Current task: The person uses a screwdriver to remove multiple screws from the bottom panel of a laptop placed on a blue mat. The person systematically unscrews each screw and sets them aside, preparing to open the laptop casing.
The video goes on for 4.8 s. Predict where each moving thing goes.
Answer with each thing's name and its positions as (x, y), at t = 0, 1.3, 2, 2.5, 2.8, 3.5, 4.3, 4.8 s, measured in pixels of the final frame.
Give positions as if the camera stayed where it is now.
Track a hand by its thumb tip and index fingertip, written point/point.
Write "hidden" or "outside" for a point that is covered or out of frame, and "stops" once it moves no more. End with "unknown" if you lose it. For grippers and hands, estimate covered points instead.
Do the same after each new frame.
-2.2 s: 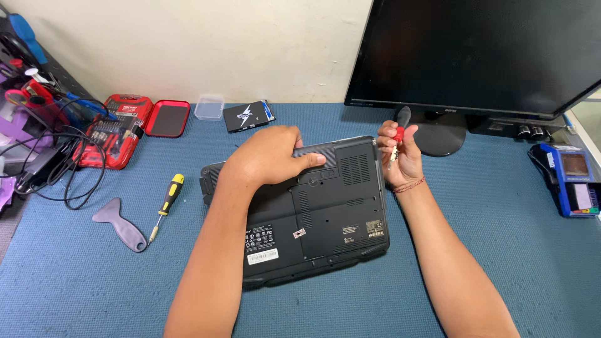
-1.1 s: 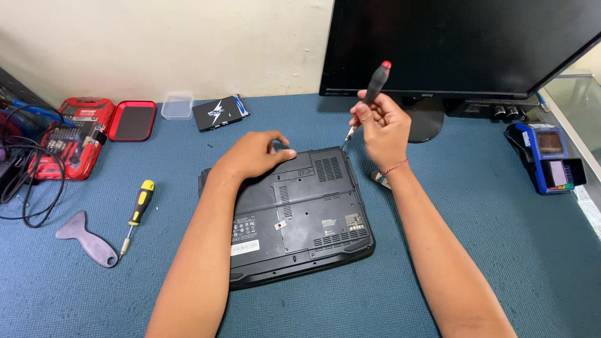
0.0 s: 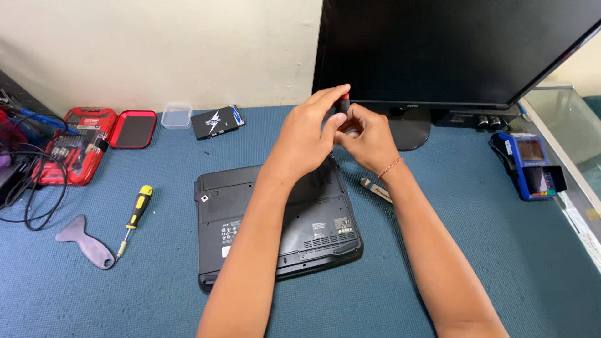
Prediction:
left hand: (339, 113)/(350, 84) (363, 106)/(332, 107) (355, 102)/(351, 95) (369, 111)/(340, 103) (353, 110)/(362, 89) (372, 116)/(345, 95) (365, 113)/(344, 102) (352, 108)/(359, 90)
right hand: (329, 133)/(339, 128) (337, 132)/(338, 116) (323, 145)/(331, 111) (339, 136)/(342, 129) (342, 124)/(335, 107) (337, 133)/(336, 117) (333, 140)/(335, 132) (331, 131)/(327, 110)

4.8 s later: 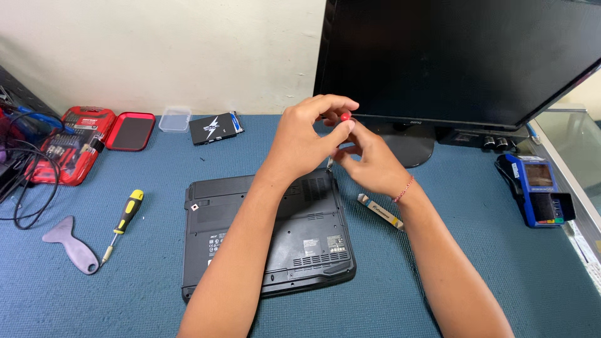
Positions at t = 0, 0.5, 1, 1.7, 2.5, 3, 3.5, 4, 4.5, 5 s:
red and black screwdriver: (339, 140) (336, 139) (337, 139) (337, 137) (365, 119) (414, 96) (404, 101) (401, 106) (365, 156) (357, 167)
left hand: (349, 125)/(356, 107) (366, 126)/(348, 106) (352, 123)/(351, 111) (348, 121)/(346, 104) (327, 113)/(345, 103) (342, 134)/(354, 123) (361, 119)/(361, 111) (359, 121)/(359, 110) (282, 185)/(287, 169) (292, 219)/(281, 193)
right hand: (326, 147)/(324, 125) (328, 151)/(330, 141) (326, 156)/(327, 128) (330, 149)/(325, 132) (359, 124)/(368, 95) (419, 89)/(437, 71) (407, 91)/(428, 75) (405, 96)/(424, 88) (362, 154)/(389, 160) (363, 166)/(368, 172)

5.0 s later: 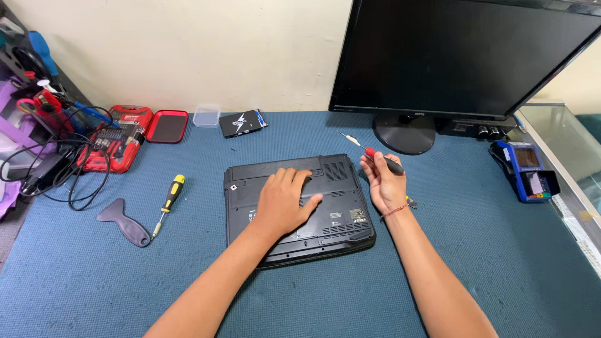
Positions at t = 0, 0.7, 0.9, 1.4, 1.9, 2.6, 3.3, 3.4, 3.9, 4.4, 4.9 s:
black laptop: (299, 210) (299, 210) (297, 211) (299, 212) (296, 215) (312, 218) (295, 214) stops
red and black screwdriver: (372, 153) (365, 155) (369, 156) (374, 151) (366, 157) (364, 155) (240, 169) (241, 170) (240, 178) (227, 178) (234, 180)
left hand: (319, 196)/(308, 175) (274, 167)/(279, 165) (264, 158)/(267, 154) (248, 149)/(247, 147) (210, 151)/(210, 146) (229, 160)/(243, 155) (230, 154)/(242, 151) (231, 154)/(242, 152) (213, 153)/(221, 137) (230, 164)/(225, 162) (220, 148)/(215, 141)
right hand: (378, 152)/(382, 158) (374, 155)/(375, 154) (378, 154)/(377, 152) (387, 151)/(382, 149) (383, 157)/(375, 156) (372, 154)/(377, 150) (238, 171)/(242, 148) (239, 171)/(242, 151) (231, 185)/(246, 175) (228, 186)/(233, 180) (229, 183)/(230, 182)

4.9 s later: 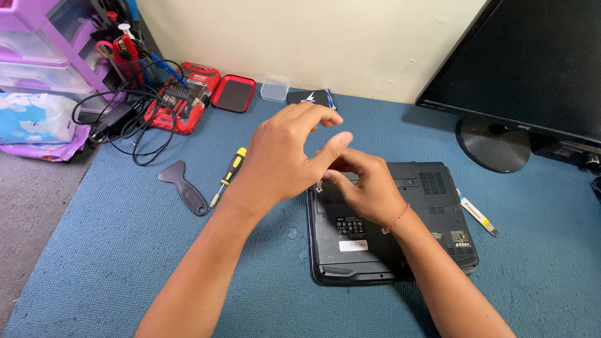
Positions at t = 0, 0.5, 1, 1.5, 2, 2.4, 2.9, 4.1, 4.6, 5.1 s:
black laptop: (390, 222) (390, 222) (390, 222) (390, 222) (393, 221) (409, 230) (408, 231) (422, 231) (422, 230) (404, 231)
red and black screwdriver: (327, 169) (326, 167) (331, 164) (347, 149) (495, 163) (488, 168) (497, 169) (529, 180) (530, 189) (520, 196)
left hand: (347, 137)/(337, 126) (343, 153)/(326, 148) (303, 106)/(306, 130) (313, 133)/(306, 156) (327, 138)/(326, 156) (337, 153)/(338, 168) (319, 155)/(333, 167) (335, 142)/(325, 142) (331, 142)/(326, 143) (313, 135)/(308, 137)
right hand: (320, 171)/(322, 170) (318, 179)/(319, 168) (330, 169)/(320, 158) (336, 161)/(343, 146) (503, 156)/(500, 157) (506, 162)/(492, 160) (519, 161)/(503, 157) (552, 176)/(526, 167) (555, 188)/(524, 174) (539, 196)/(511, 184)

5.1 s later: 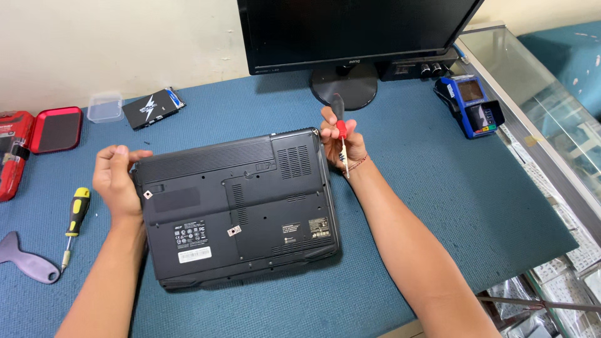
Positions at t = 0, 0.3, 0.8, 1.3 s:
red and black screwdriver: (342, 131) (344, 140) stops
left hand: (122, 149)/(122, 152) (117, 152)/(120, 156) (104, 161)/(128, 189) (111, 160)/(120, 158)
right hand: (352, 125)/(334, 122) (355, 134)/(336, 130) stops

